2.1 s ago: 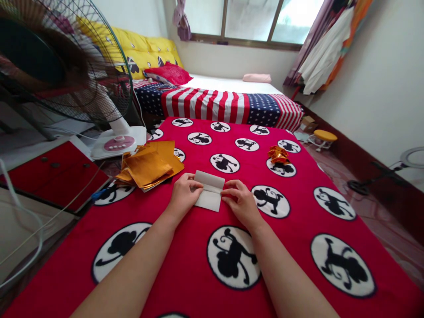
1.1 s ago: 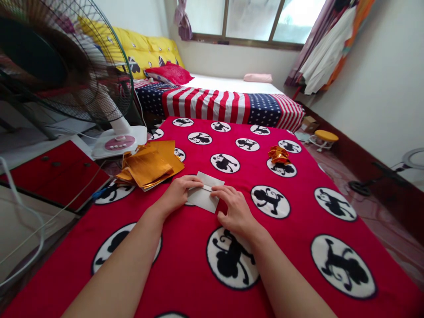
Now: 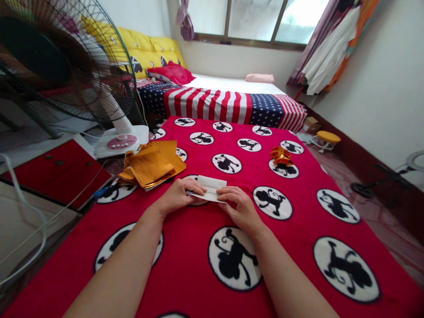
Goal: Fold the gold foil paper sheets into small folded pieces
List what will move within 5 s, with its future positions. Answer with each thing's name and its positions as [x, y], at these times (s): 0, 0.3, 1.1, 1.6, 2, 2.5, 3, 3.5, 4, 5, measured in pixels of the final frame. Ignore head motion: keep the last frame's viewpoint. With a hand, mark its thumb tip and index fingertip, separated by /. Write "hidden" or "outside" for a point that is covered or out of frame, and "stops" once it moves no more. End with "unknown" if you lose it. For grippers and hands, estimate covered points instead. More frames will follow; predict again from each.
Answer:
gold foil paper sheet with white back: [209, 189] [210, 187] [211, 187] [211, 187] [210, 187] [212, 185] [216, 181] [216, 181] [216, 182] [214, 189]
left hand: [205, 200]/[206, 196] [204, 193]/[207, 191] [203, 191]/[203, 186] [200, 188]/[201, 178] [201, 190]/[195, 183] [203, 187]/[196, 187] [210, 185]/[203, 180] [210, 184]/[205, 181] [209, 184]/[204, 182] [204, 190]/[199, 183]
right hand: [220, 202]/[216, 201] [222, 196]/[217, 200] [223, 192]/[225, 196] [226, 192]/[227, 193] [225, 193]/[227, 189] [224, 188]/[226, 189] [227, 186]/[228, 188] [228, 185]/[228, 188] [230, 185]/[229, 190] [227, 193]/[230, 193]

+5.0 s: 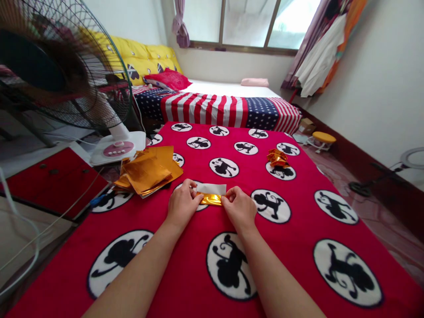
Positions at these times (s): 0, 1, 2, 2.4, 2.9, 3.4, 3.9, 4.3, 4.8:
left hand: [201, 195]/[196, 188] [209, 200]/[203, 198] [204, 199]/[201, 197] [203, 201]/[197, 192] [204, 201]/[199, 195] [204, 200]/[199, 195] [204, 195]/[204, 191] [208, 196]/[213, 196] [205, 203]/[216, 198]
right hand: [225, 197]/[227, 198] [213, 198]/[225, 196] [230, 204]/[228, 195] [229, 202]/[229, 193] [218, 200]/[214, 200] [205, 220]/[212, 198] [217, 211]/[224, 191] [216, 213]/[214, 197] [232, 210]/[223, 194]

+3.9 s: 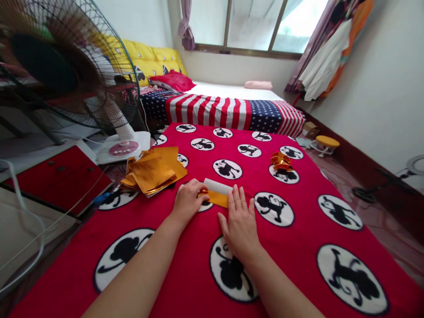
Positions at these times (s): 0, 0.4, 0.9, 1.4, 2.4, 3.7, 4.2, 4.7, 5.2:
left hand: [207, 196]/[208, 192] [212, 196]/[216, 197] [209, 203]/[220, 199] [206, 195]/[215, 198] [212, 213]/[214, 213] [211, 205]/[208, 206] [213, 204]/[208, 207] [213, 204]/[207, 207] [209, 202]/[209, 203]
right hand: [220, 212]/[228, 192] [219, 214]/[218, 198] [235, 212]/[227, 195] [233, 210]/[224, 197] [221, 209]/[217, 209] [222, 210]/[220, 210] [222, 210]/[222, 208] [222, 210]/[220, 208] [223, 212]/[217, 211]

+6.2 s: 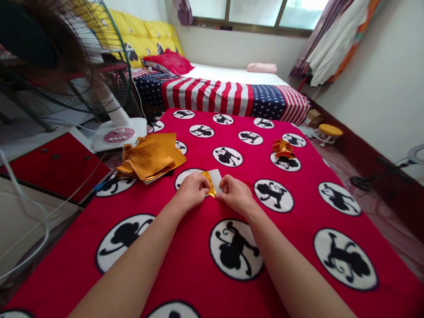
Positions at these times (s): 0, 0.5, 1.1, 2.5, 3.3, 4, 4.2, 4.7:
gold foil paper sheet with white back: [212, 183] [219, 181] [221, 182] [223, 180] stops
left hand: [205, 190]/[209, 191] [212, 185]/[214, 187] [215, 187]/[218, 191] [218, 192]/[221, 192] [217, 193]/[220, 192] [219, 189]/[220, 193] [220, 191]/[221, 193] [221, 192]/[223, 191]
right hand: [216, 195]/[221, 188] [223, 195]/[224, 194] [234, 193]/[227, 182] [225, 190]/[226, 193] [226, 189]/[227, 193] [226, 188]/[226, 192] [226, 188]/[226, 192] [229, 188]/[229, 191]

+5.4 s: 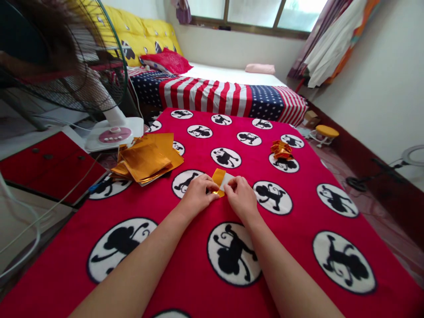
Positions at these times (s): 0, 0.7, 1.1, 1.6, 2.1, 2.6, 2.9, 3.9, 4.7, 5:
gold foil paper sheet with white back: [221, 182] [222, 186] [220, 188] [214, 189] [217, 193] stops
left hand: [218, 194]/[220, 192] [214, 193]/[219, 194] [204, 187]/[210, 188] [205, 187]/[206, 187] [209, 185]/[206, 185] [212, 181]/[210, 176] [212, 179]/[210, 175] [213, 181]/[210, 180] [213, 178]/[212, 182] [212, 178]/[210, 184]
right hand: [227, 187]/[229, 187] [226, 170]/[225, 166] [233, 185]/[228, 186] [211, 188]/[216, 182] [214, 187]/[216, 182] [213, 184]/[217, 183] [214, 186]/[219, 180] stops

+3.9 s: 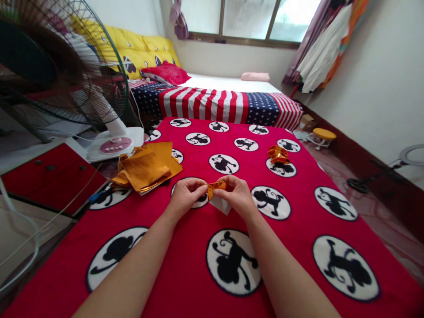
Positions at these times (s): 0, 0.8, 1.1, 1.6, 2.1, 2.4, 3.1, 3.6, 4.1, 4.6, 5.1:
gold foil paper sheet with white back: [217, 196] [216, 197] [215, 198] [214, 204] [209, 201] [205, 205] [205, 211] [206, 212] [210, 203] [211, 200] [208, 198]
left hand: [210, 188]/[209, 187] [211, 185]/[210, 190] [209, 185]/[208, 191] [210, 187]/[205, 196] [202, 185]/[200, 189] [204, 188]/[201, 186] [209, 198]/[213, 197] [207, 204]/[212, 204] [211, 197]/[215, 199] [210, 208]/[213, 208] [209, 215]/[212, 207]
right hand: [213, 192]/[217, 184] [213, 193]/[217, 186] [210, 191]/[215, 186] [213, 187]/[215, 195] [219, 196]/[213, 197] [221, 208]/[213, 204] [218, 209]/[212, 210] [215, 207]/[211, 211] [220, 205]/[216, 206] [221, 214]/[214, 208] [216, 211]/[214, 208]

